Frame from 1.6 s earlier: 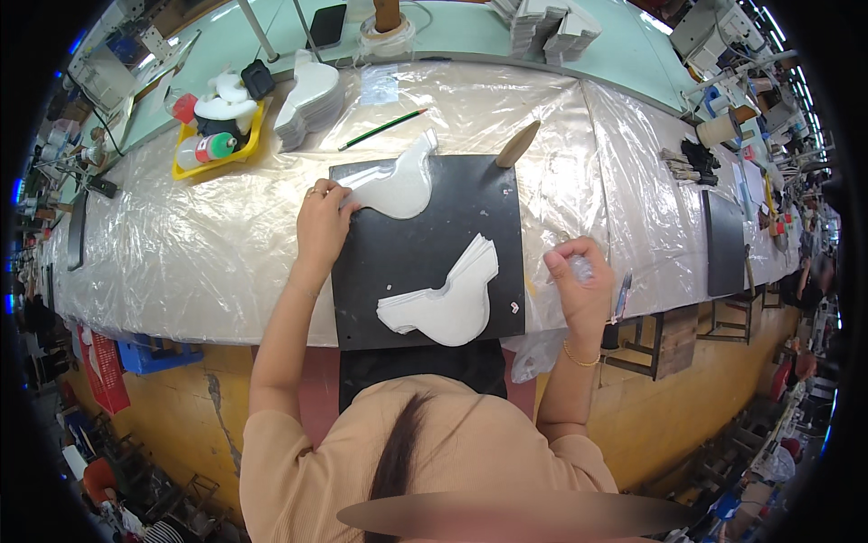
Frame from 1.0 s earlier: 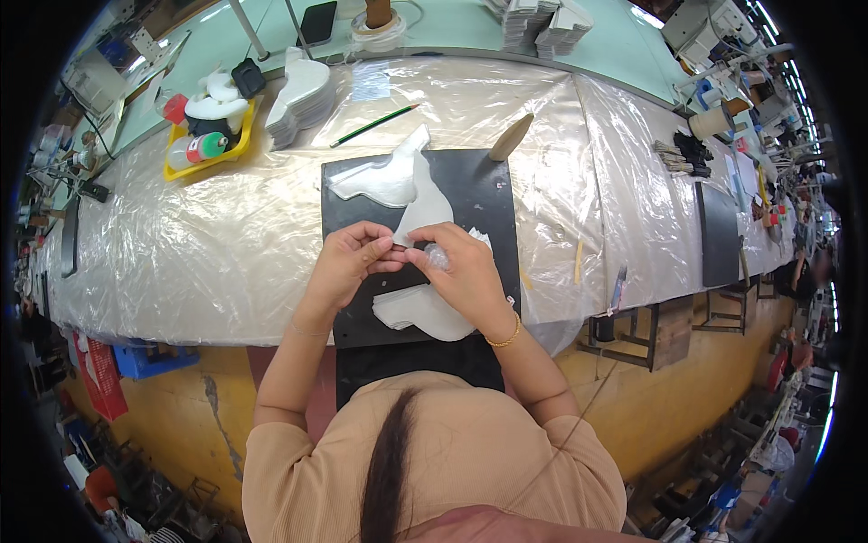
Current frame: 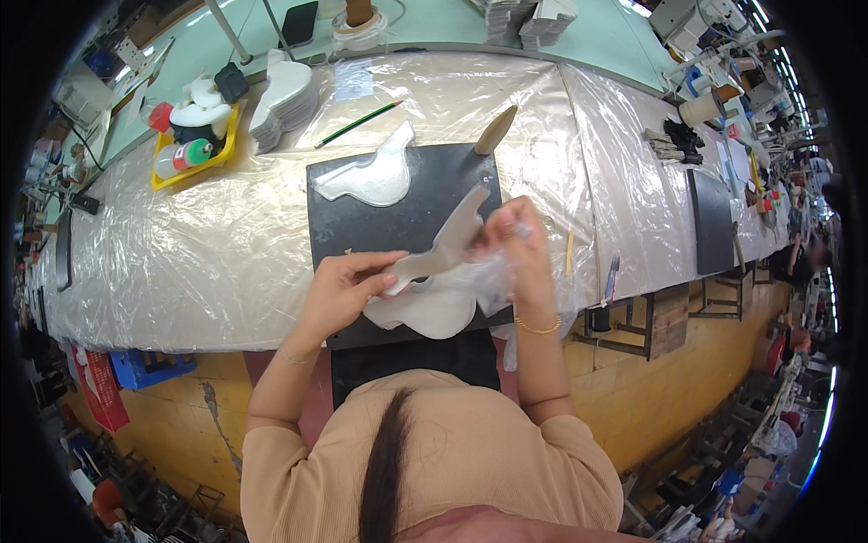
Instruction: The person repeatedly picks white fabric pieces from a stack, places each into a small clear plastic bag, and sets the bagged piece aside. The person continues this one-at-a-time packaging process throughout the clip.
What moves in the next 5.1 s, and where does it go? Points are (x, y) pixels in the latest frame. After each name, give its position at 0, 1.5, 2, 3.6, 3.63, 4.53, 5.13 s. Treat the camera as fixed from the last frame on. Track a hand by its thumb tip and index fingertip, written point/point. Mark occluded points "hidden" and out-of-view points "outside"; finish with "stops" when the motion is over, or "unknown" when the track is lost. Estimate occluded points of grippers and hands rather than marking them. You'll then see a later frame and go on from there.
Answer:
white curved fabric piece: (450, 250) (437, 312) (437, 312) hidden hidden hidden hidden
white curved fabric piece: (384, 181) (406, 196) (387, 210) (435, 314) stops
white curved fabric piece: hidden (378, 179) (378, 179) (383, 181) (383, 181) (399, 220) (394, 231)
crumpled clear plastic film: (509, 251) (427, 247) (456, 245) (628, 241) (624, 240) (451, 255) (456, 275)
left hand: (395, 280)/(402, 249) (361, 224)/(367, 222) (399, 251)/(402, 245) (334, 200)/(325, 186) (335, 201)/(327, 187) (418, 255)/(418, 252) (406, 259)/(408, 255)
right hand: (500, 211)/(495, 223) (401, 250)/(412, 232) (418, 241)/(423, 237) (614, 212)/(618, 220) (600, 213)/(607, 220) (417, 253)/(434, 249) (422, 269)/(424, 253)

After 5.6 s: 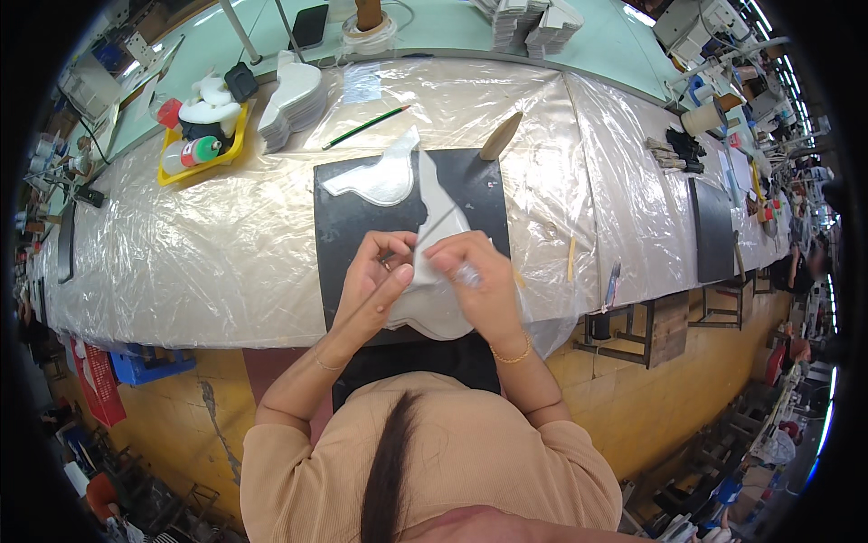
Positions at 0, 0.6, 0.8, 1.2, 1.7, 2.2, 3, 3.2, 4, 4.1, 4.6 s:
white curved fabric piece: (443, 224) (461, 323) (460, 336) (448, 307) (446, 311) (446, 311) (446, 311) (446, 311) hidden hidden hidden
white curved fabric piece: (387, 181) (387, 181) (387, 181) (387, 181) (389, 182) (424, 201) (447, 202) (450, 216) (453, 305) stops
crumpled clear plastic film: (468, 274) (558, 266) (598, 254) (651, 261) (638, 250) (465, 245) (454, 265) (492, 252) (659, 295) (632, 311) hidden
left hand: (419, 272)/(412, 243) (409, 331)/(427, 302) (411, 338)/(433, 315) (409, 306)/(414, 277) (343, 198)/(331, 180) (375, 217)/(380, 216) (418, 255)/(419, 231) (407, 259)/(414, 223) (413, 311)/(422, 286) (410, 317)/(413, 281) (411, 333)/(425, 275)
right hand: (436, 258)/(436, 257) (563, 220)/(551, 242) (624, 205)/(611, 222) (679, 227)/(670, 235) (620, 220)/(622, 229) (439, 242)/(450, 231) (433, 247)/(439, 248) (466, 234)/(463, 240) (701, 285)/(687, 282) (659, 316)/(653, 308) (517, 296)/(530, 284)

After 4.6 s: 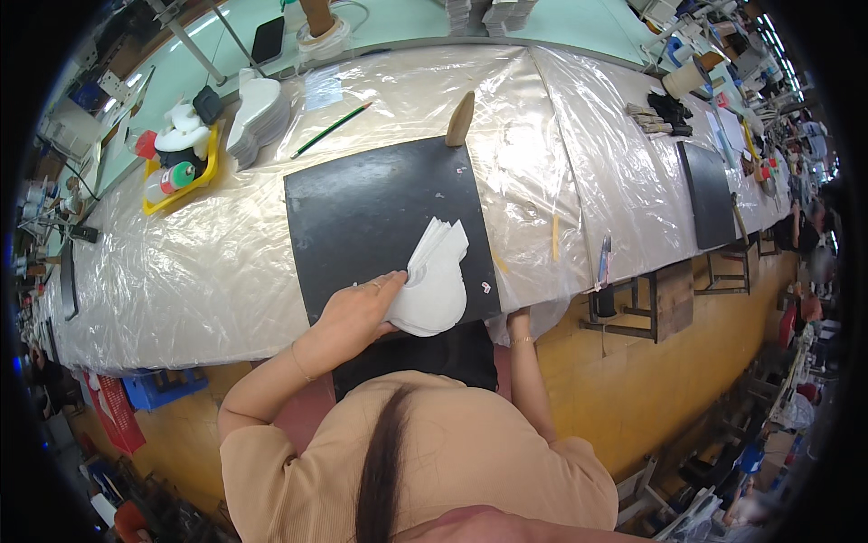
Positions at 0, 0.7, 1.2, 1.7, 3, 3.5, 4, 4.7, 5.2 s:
stack of white fabric pieces: (433, 295) (435, 294) (438, 297) (429, 290) (403, 260) (397, 258) (404, 264) (409, 271) (411, 279)
left hand: (395, 331)/(402, 271) (409, 321)/(389, 281) (421, 331)/(394, 285) (419, 336)/(399, 287) (412, 300)/(386, 220) (423, 291)/(387, 213) (420, 297)/(398, 219) (422, 296)/(405, 225) (418, 298)/(411, 255)
right hand: (509, 282)/(522, 267) (516, 305)/(518, 289) (514, 313)/(519, 303) (425, 308)/(455, 275) (404, 316)/(422, 215) (437, 289)/(416, 216) (440, 251)/(430, 242) (433, 219)/(428, 229) (450, 155)/(443, 170)

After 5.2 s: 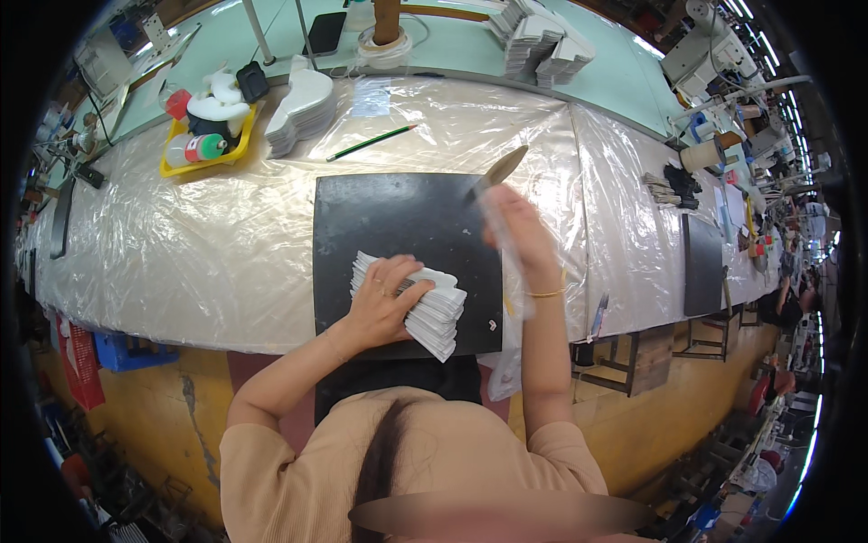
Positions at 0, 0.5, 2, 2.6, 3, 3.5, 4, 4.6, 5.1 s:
stack of white fabric pieces: (425, 304) (425, 308) (417, 290) (413, 297) (412, 264) (418, 272) (423, 268) (439, 264) (398, 254)
thin yellow rubber band: hidden hidden hidden (481, 300) (518, 273) (473, 262) (489, 227) (455, 208) (456, 286)
left hand: (427, 323)/(432, 283) (426, 321)/(430, 281) (420, 323)/(428, 269) (409, 322)/(424, 273) (422, 300)/(409, 239) (421, 293)/(465, 251) (430, 290)/(444, 233) (436, 308)/(430, 230) (405, 280)/(394, 228)
right hand: (488, 197)/(477, 209) (412, 248)/(412, 242) (448, 285)/(461, 274) (485, 289)/(494, 275) (495, 287)/(520, 258) (456, 310)/(475, 238) (457, 291)/(455, 232) (467, 305)/(468, 210) (474, 286)/(493, 233)

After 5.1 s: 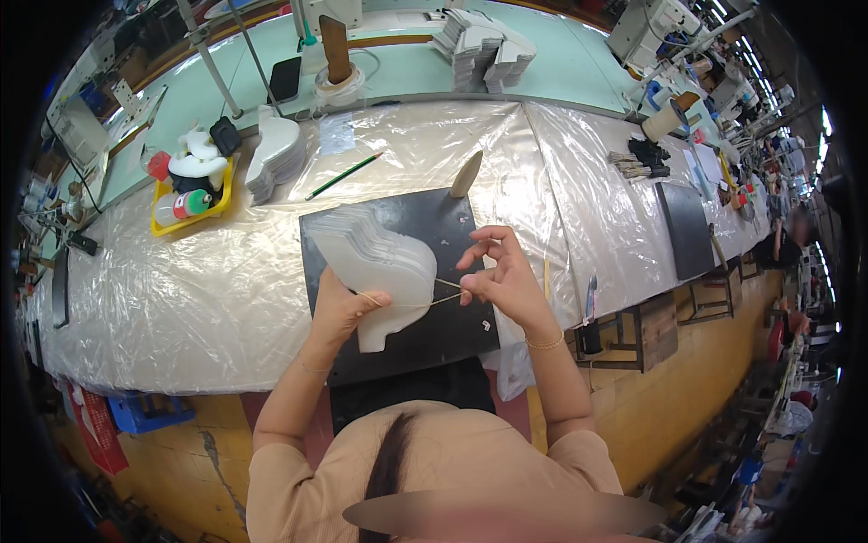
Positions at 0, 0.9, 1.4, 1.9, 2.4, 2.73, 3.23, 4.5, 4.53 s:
stack of white fabric pieces: (384, 274) (428, 236) (510, 20) (490, 33) stops
stack of film-backed white fabric pieces: (277, 153) (277, 153) (277, 153) (280, 162) (293, 177) (355, 293) (383, 356) (305, 247) (305, 244)
thin yellow rubber band: (441, 293) (428, 271) (516, 21) hidden hidden hidden hidden hidden hidden
left hand: (391, 295)/(375, 250) (377, 256)/(366, 209) (251, 157)/(243, 156) (286, 146)/(274, 166) (296, 199)/(282, 163) (352, 318)/(361, 273) (393, 384)/(396, 320) (265, 236)/(297, 215) (266, 227)/(294, 212)
right hand: (457, 289)/(467, 238) (450, 249)/(470, 189) (539, 3)/(527, 15) (519, 14)/(528, 15) (381, 150)/(368, 133) (375, 264)/(361, 248) (429, 336)/(442, 324) (431, 312)/(441, 311) (441, 297)/(450, 297)

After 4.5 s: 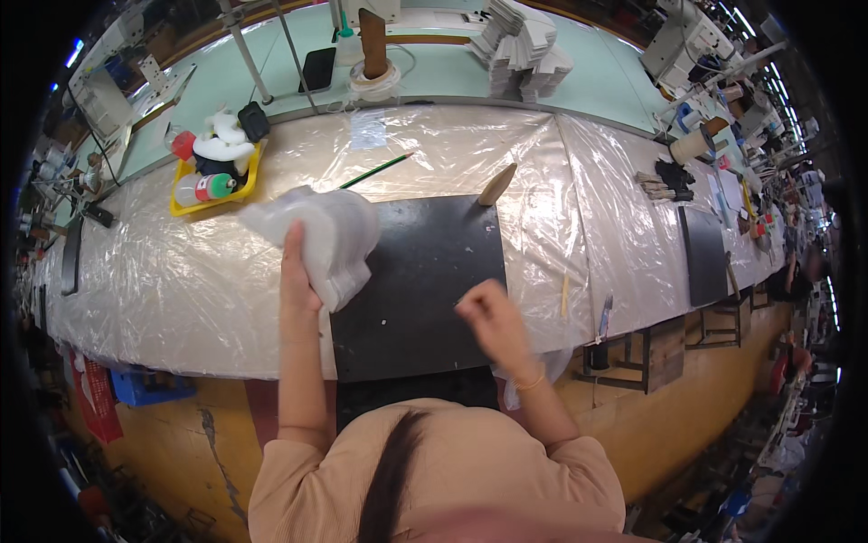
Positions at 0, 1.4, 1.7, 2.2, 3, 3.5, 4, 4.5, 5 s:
stack of film-backed white fabric pieces: (330, 239) (379, 255) stops
white curved fabric piece: hidden (412, 291) (412, 284) (426, 282) (454, 340) (445, 353) stops
white curved fabric piece: hidden hidden hidden hidden (415, 292) (413, 292) (431, 291) (435, 297) (443, 346)
clear plastic film: hidden hidden hidden hidden (537, 301) (517, 278) (509, 294) (501, 310) (491, 328)
left hand: (291, 218)/(320, 205) (372, 319)/(354, 305) (360, 318)/(356, 312) (393, 324)/(400, 322) (393, 349)/(395, 353) (365, 321)/(346, 308) (378, 327)/(385, 326) (399, 331)/(405, 332) (401, 354)/(408, 331)
right hand: (461, 304)/(470, 305) (408, 321)/(412, 302) (406, 318)/(408, 304) (394, 348)/(416, 323) (556, 259)/(549, 270) (503, 269)/(505, 259) (390, 348)/(410, 321) (424, 334)/(431, 334) (509, 291)/(511, 307)

